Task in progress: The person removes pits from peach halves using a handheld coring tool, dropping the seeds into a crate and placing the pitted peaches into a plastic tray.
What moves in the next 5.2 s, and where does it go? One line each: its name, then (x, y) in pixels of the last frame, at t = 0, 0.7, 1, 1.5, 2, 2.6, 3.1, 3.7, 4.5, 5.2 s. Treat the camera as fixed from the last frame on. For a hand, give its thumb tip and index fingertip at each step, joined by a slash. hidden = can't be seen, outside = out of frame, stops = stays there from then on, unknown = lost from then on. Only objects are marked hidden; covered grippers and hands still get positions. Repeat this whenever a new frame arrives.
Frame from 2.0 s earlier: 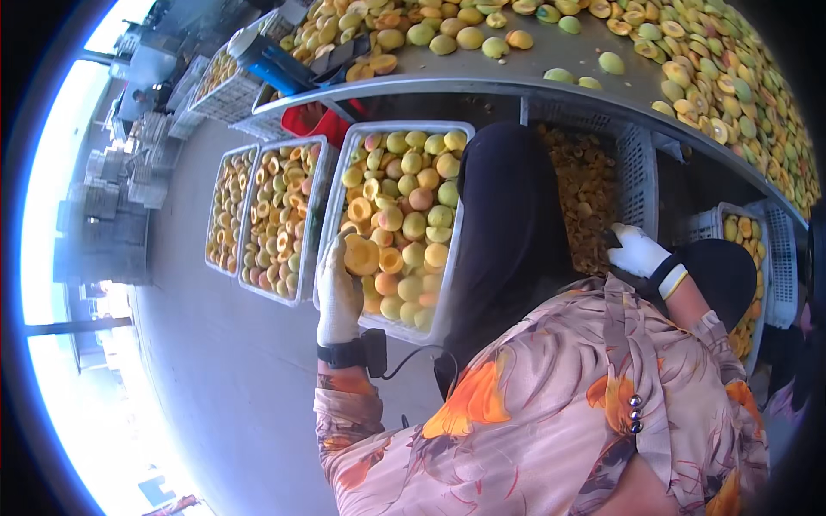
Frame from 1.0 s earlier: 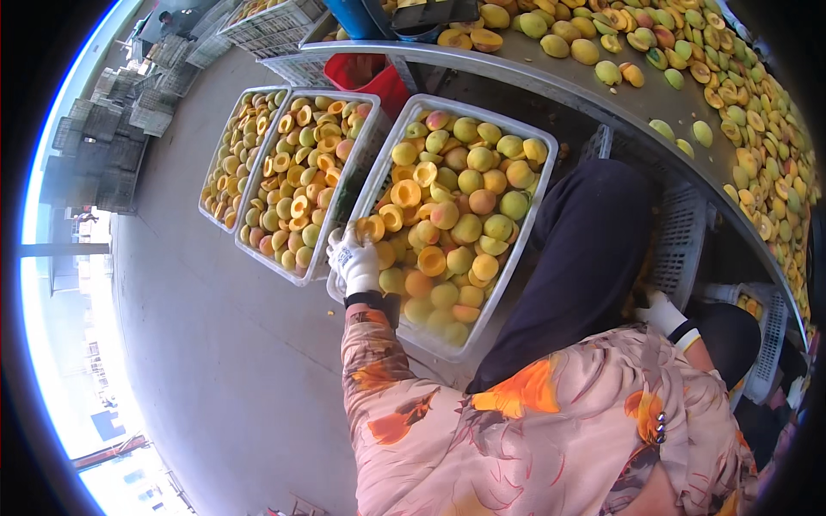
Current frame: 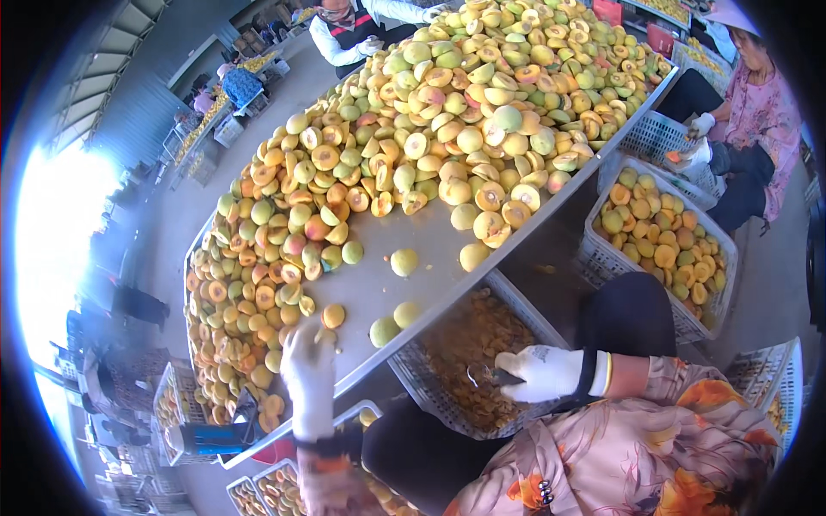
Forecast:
metal coring tool with dark handle: (493, 377) (500, 342) (483, 375) (485, 425) (484, 431) (491, 440) (507, 396) (505, 393) (508, 382) (526, 386)
yellow peach half: hidden (415, 258) (442, 358) (454, 416) (461, 415) (466, 410) (347, 466) hidden hidden hidden
yellow peach half: hidden hidden hidden hidden hidden hidden hidden (345, 231) (308, 373) outside
left hand: (326, 336)/(317, 323) (416, 256)/(416, 247) (445, 364)/(442, 323) (417, 416)/(433, 373) (418, 404)/(444, 369) (445, 400)/(461, 369) (349, 451)/(340, 438) (355, 236)/(344, 234) (312, 371)/(301, 363) outside
right hand: (505, 385)/(509, 372) (507, 363)/(509, 344) (487, 404)/(489, 371) (482, 439)/(482, 426) (484, 457)/(479, 445) (515, 465)/(529, 452) (521, 403)/(517, 391) (512, 399)/(520, 388) (524, 396)/(525, 380) (531, 390)/(525, 377)

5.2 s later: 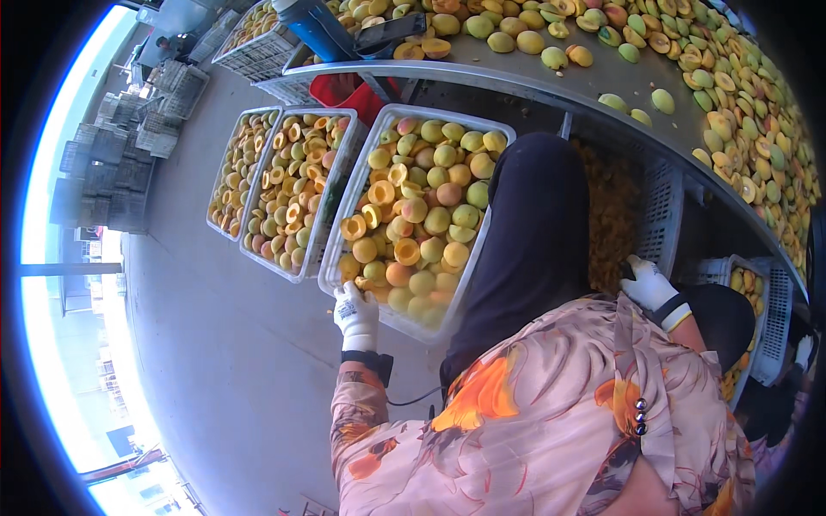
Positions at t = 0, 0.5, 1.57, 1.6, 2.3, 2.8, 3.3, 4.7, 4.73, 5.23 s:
metal coring tool with dark handle: (623, 268) (620, 267) (628, 252) (627, 252) (660, 216) (697, 196) (699, 215) (620, 269) (621, 269) (620, 255)
large orange peach half: hidden hidden hidden hidden (652, 60) (709, 157) (733, 177) (392, 297) (394, 295) hidden
left hand: (372, 291)/(357, 283) (381, 289)/(370, 287) (614, 25)/(611, 4) (613, 25)/(614, 6) (658, 48)/(655, 49) (713, 122)/(702, 119) (747, 144)/(729, 138) (408, 307)/(398, 284) (411, 312)/(405, 286) (415, 204)/(405, 205)
right hand: (625, 274)/(628, 263) (620, 275)/(622, 264) (631, 258)/(633, 267) (631, 259)/(632, 269) (658, 232)/(663, 224) (687, 205)/(701, 194) (686, 232)/(684, 213) (622, 275)/(626, 259) (623, 276)/(627, 261) (621, 263)/(625, 255)

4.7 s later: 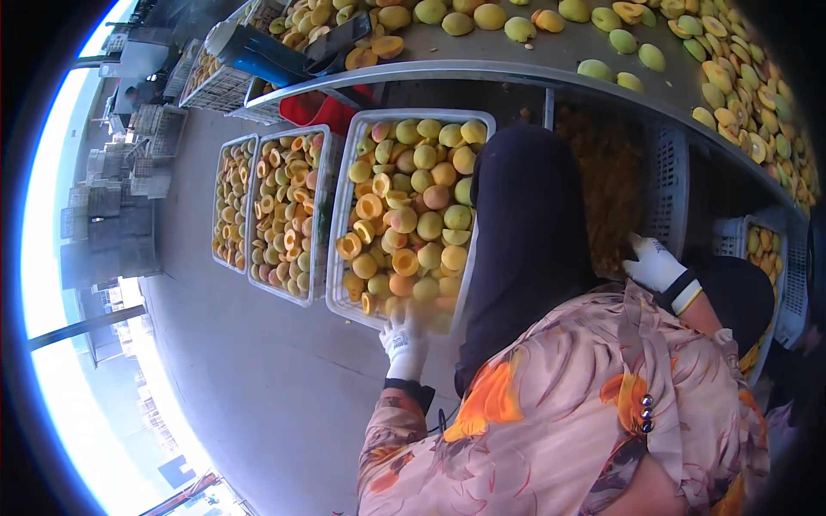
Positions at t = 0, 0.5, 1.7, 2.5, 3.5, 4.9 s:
metal coring tool with dark handle: (626, 250) (622, 239) (640, 217) (685, 175) (644, 234) (625, 235)
reddish orange peach half: hidden hidden outside (695, 124) (442, 138) hidden
left hand: (419, 323)/(409, 298) (398, 222)/(389, 224) outside (693, 77)/(688, 76) (444, 120)/(436, 104) outside
right hand: (628, 259)/(631, 239) (624, 248)/(628, 237) (640, 228)/(648, 231) (669, 183)/(688, 161) (649, 253)/(652, 245) (629, 244)/(627, 244)

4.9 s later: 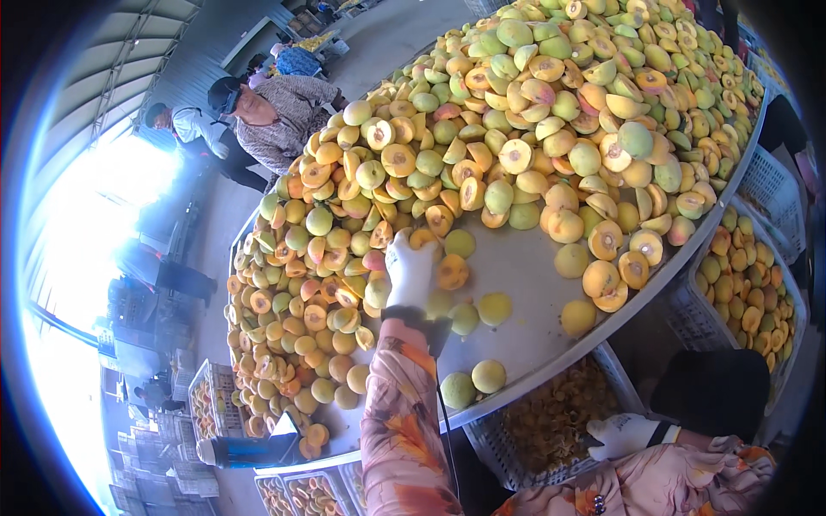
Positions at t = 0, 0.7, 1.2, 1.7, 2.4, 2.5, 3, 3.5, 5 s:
metal coring tool with dark handle: (585, 439) (532, 469) (535, 511) (542, 502) (536, 505) (540, 512) (575, 457) (593, 449) (586, 427)
yellow peach half: (423, 243) (503, 450) outside (530, 505) (526, 503) (532, 510) outside outside hidden
left hand: (426, 239)/(410, 226) (479, 446)/(488, 414) outside/(488, 489) (521, 505)/(524, 470) (482, 507)/(523, 459) (483, 514)/(534, 467) outside/(369, 510) outside (456, 248)/(441, 224)
right hand: (587, 450)/(593, 438) (538, 490)/(552, 464) outside/(538, 511) outside/(540, 499) outside/(527, 515) outside (587, 474)/(589, 448) (595, 458)/(591, 436) (584, 443)/(595, 428)

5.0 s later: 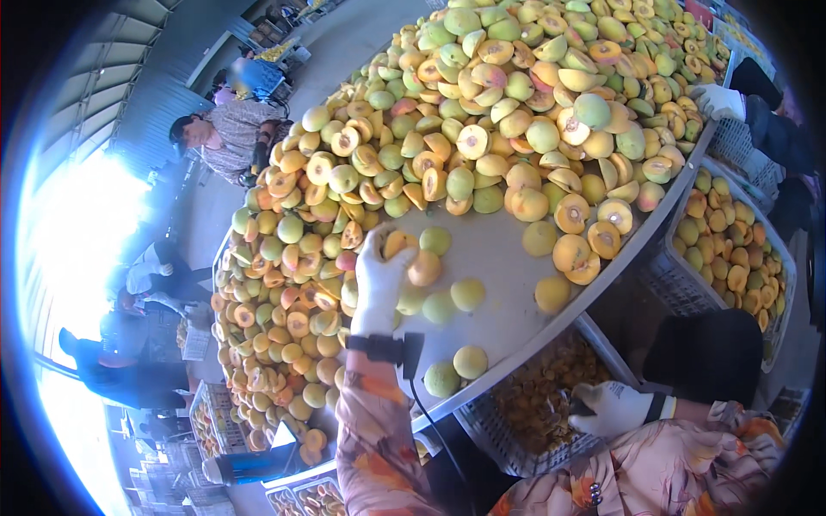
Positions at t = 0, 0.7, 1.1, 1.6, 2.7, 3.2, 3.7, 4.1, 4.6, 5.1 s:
metal coring tool with dark handle: (572, 404) (560, 482) (560, 488) (538, 502) (541, 485) (528, 494) (515, 486) (531, 496) (526, 486) (506, 494)
yellow-orange peach half: (399, 245) (512, 488) (503, 498) (493, 511) (510, 497) (497, 494) (482, 509) (502, 491) (497, 482) (472, 499)
left hand: (411, 243)/(393, 222) (531, 485)/(534, 451) (536, 501)/(536, 465) outside/(483, 474) (485, 495)/(493, 467) (469, 494)/(478, 469) (442, 502)/(473, 474) (467, 491)/(485, 464) (465, 476)/(475, 451) (421, 493)/(456, 466)
right hand: (572, 420)/(581, 404) (545, 492)/(553, 483) (546, 503)/(533, 488) outside/(540, 497) (543, 499)/(534, 477) outside/(523, 499) (526, 514)/(522, 490) outside/(534, 504) (535, 509)/(513, 492) outside/(529, 511)

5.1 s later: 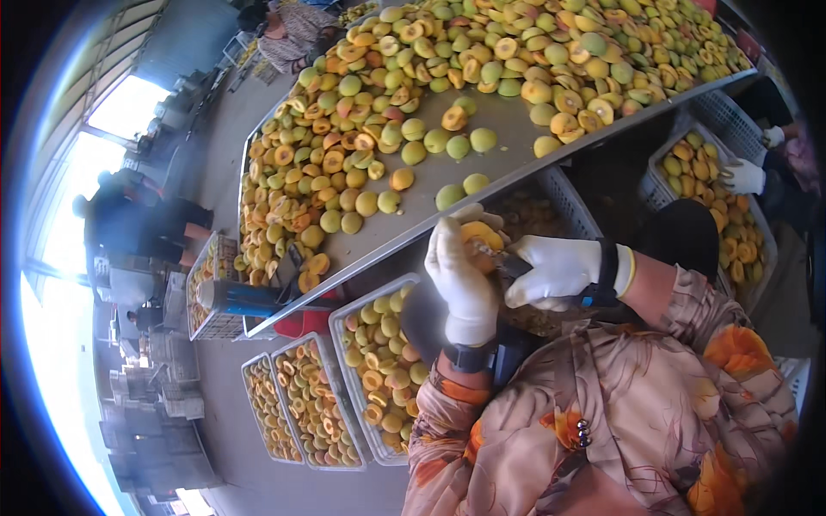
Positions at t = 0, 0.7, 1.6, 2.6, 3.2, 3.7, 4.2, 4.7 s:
metal coring tool with dark handle: (507, 263) (515, 296) (555, 279) (592, 259) (559, 250) (498, 207) (490, 200) (502, 236)
yellow-orange peach half: (480, 245) (495, 250) (435, 425) hidden hidden hidden hidden hidden
yellow-green peach half: hidden hidden hidden hidden (415, 137) (446, 173) (457, 187) (474, 219)
left hand: (441, 219)/(473, 207) (449, 216)/(502, 212) (449, 429)/(436, 421) (398, 197)/(391, 189) (421, 127)/(410, 122) (434, 155)/(437, 157) (435, 187)/(450, 166) (451, 196)/(469, 188)
right hand: (515, 301)/(524, 299) (538, 331)/(544, 323) (555, 290)/(551, 270) (607, 268)/(602, 255) (565, 261)/(565, 245) (502, 226)/(495, 196) (494, 213)/(498, 196) (498, 242)/(500, 218)

